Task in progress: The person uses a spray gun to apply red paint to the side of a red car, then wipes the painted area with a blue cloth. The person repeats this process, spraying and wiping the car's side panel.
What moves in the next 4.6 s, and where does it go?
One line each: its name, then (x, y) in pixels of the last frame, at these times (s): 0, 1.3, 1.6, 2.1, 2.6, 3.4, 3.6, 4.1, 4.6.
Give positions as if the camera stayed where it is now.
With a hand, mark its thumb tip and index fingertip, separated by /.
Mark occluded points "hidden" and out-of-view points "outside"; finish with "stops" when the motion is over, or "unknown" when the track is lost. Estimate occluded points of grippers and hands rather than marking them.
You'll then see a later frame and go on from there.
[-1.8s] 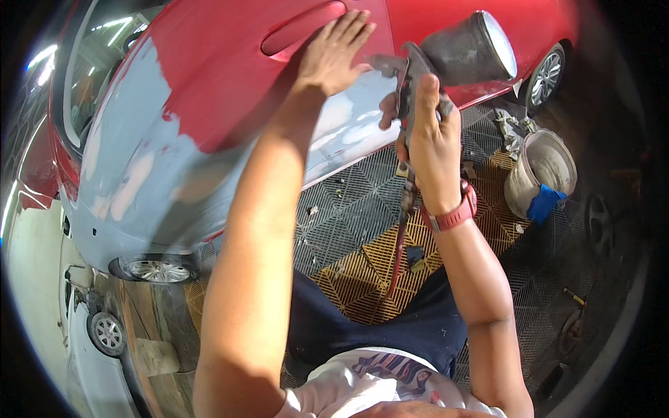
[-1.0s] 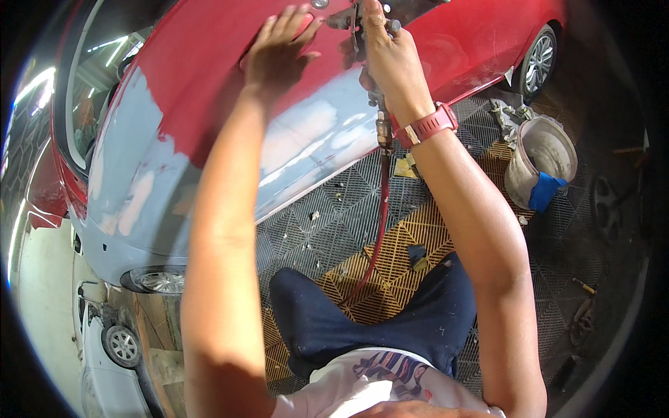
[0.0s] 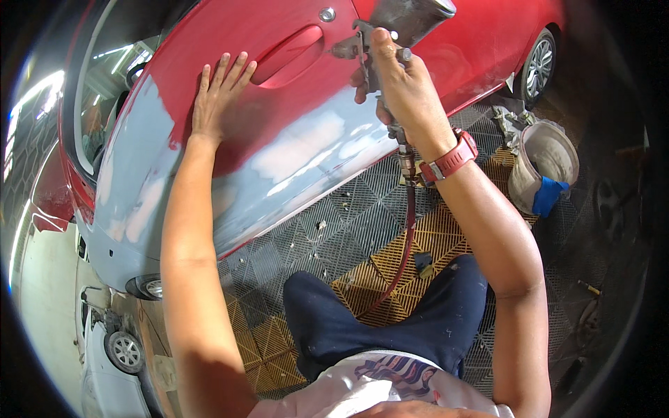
gray metal spray gun with cup and air hose: (380, 38) (386, 54) (394, 48) (394, 46) (385, 39) (392, 50) (390, 45) (336, 48) (305, 75)
left hand: (256, 98)/(254, 59) (284, 87)/(277, 43) (270, 113)/(248, 74) (343, 73)/(330, 31) (337, 67)/(322, 28) (279, 98)/(247, 68) (352, 58)/(333, 21) (275, 128)/(255, 91) (311, 107)/(274, 74)
right hand: (378, 28)/(356, 63) (387, 49)/(362, 86) (397, 44)/(368, 82) (390, 40)/(372, 77) (384, 32)/(361, 71) (394, 44)/(371, 81) (394, 39)/(370, 82) (324, 47)/(317, 82) (291, 74)/(297, 107)

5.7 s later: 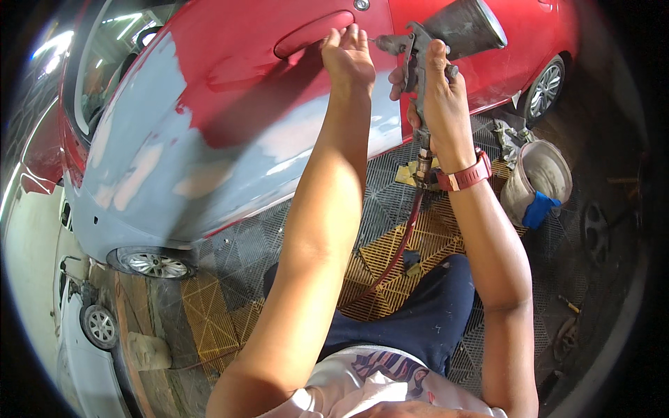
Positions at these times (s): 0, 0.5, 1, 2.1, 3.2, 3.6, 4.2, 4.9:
gray metal spray gun with cup and air hose: (431, 46) (366, 50) (417, 68) (408, 59) (334, 65) (316, 63) (406, 46) (401, 46)
left hand: (327, 28)/(334, 26) (286, 64)/(294, 55) (352, 80)/(350, 41) (246, 97)/(236, 63) (289, 107)/(295, 70) (258, 71)/(256, 34) (327, 36)/(340, 5) (231, 37)/(212, 8)
right hand: (434, 40)/(399, 66) (361, 49)/(342, 72) (422, 70)/(381, 83) (391, 61)/(374, 88) (333, 64)/(316, 87) (307, 71)/(294, 90) (413, 42)/(373, 68) (403, 46)/(361, 63)

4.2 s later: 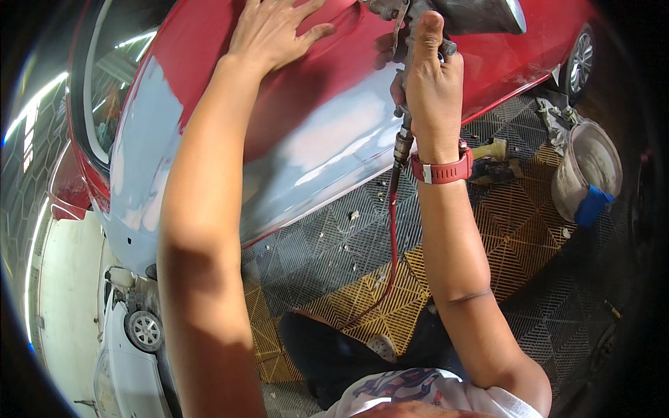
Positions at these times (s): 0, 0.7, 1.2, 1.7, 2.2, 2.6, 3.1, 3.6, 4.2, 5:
gray metal spray gun with cup and air hose: (422, 17) (416, 17) (440, 18) (355, 42) (349, 56) (337, 68) (322, 90) (321, 88) (339, 62) (389, 42)
left hand: (326, 23)/outside (217, 47)/(186, 23) outside (249, 49)/(235, 15) (320, 52)/(289, 1) (229, 109)/(190, 88) (325, 133)/(319, 94) (319, 116)/(295, 71) (242, 80)/(202, 55) (251, 52)/(202, 30)
right hand: (430, 9)/(386, 52) (416, 14)/(367, 49) (446, 17)/(397, 61) (357, 43)/(321, 72) (348, 59)/(316, 85) (336, 73)/(310, 97) (320, 92)/(306, 125) (316, 89)/(304, 123) (337, 67)/(308, 98) (397, 41)/(348, 76)

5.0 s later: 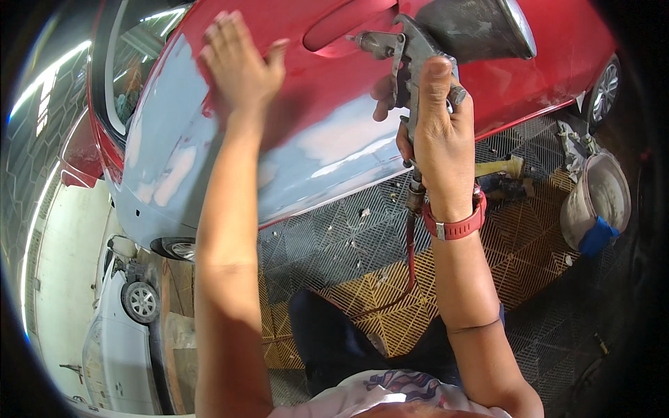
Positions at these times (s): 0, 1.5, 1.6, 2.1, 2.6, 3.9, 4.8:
gray metal spray gun with cup and air hose: (431, 52) (417, 63) (436, 57) (464, 53) (393, 64) (174, 185) (255, 219)
left hand: (286, 39)/(238, 11) (322, 123)/(306, 74) (355, 115)/(347, 63) (419, 67)/(427, 23) (240, 54)/(201, 53) (136, 173)/(128, 177) (222, 161)/(192, 166)
right hand: (441, 55)/(385, 78) (419, 61)/(385, 97) (442, 55)/(403, 89) (478, 52)/(428, 87) (383, 78)/(354, 102) (160, 205)/(186, 172) (245, 236)/(268, 222)

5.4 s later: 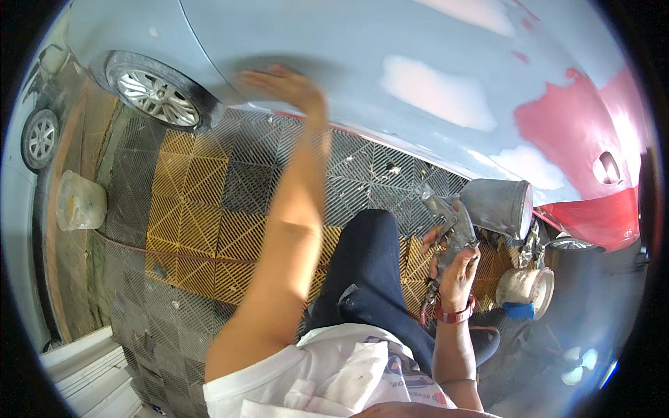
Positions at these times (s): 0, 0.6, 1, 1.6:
gray metal spray gun with cup and air hose: (466, 219) (457, 222) (454, 195) (355, 151)
left hand: (275, 63)/(243, 73) (272, 89)/(252, 91) (381, 125)/(378, 129) (241, 91)/(245, 96)
right hand: (475, 252)/(451, 214) (461, 244)/(432, 234) (454, 205)/(431, 208) (333, 177)/(338, 148)

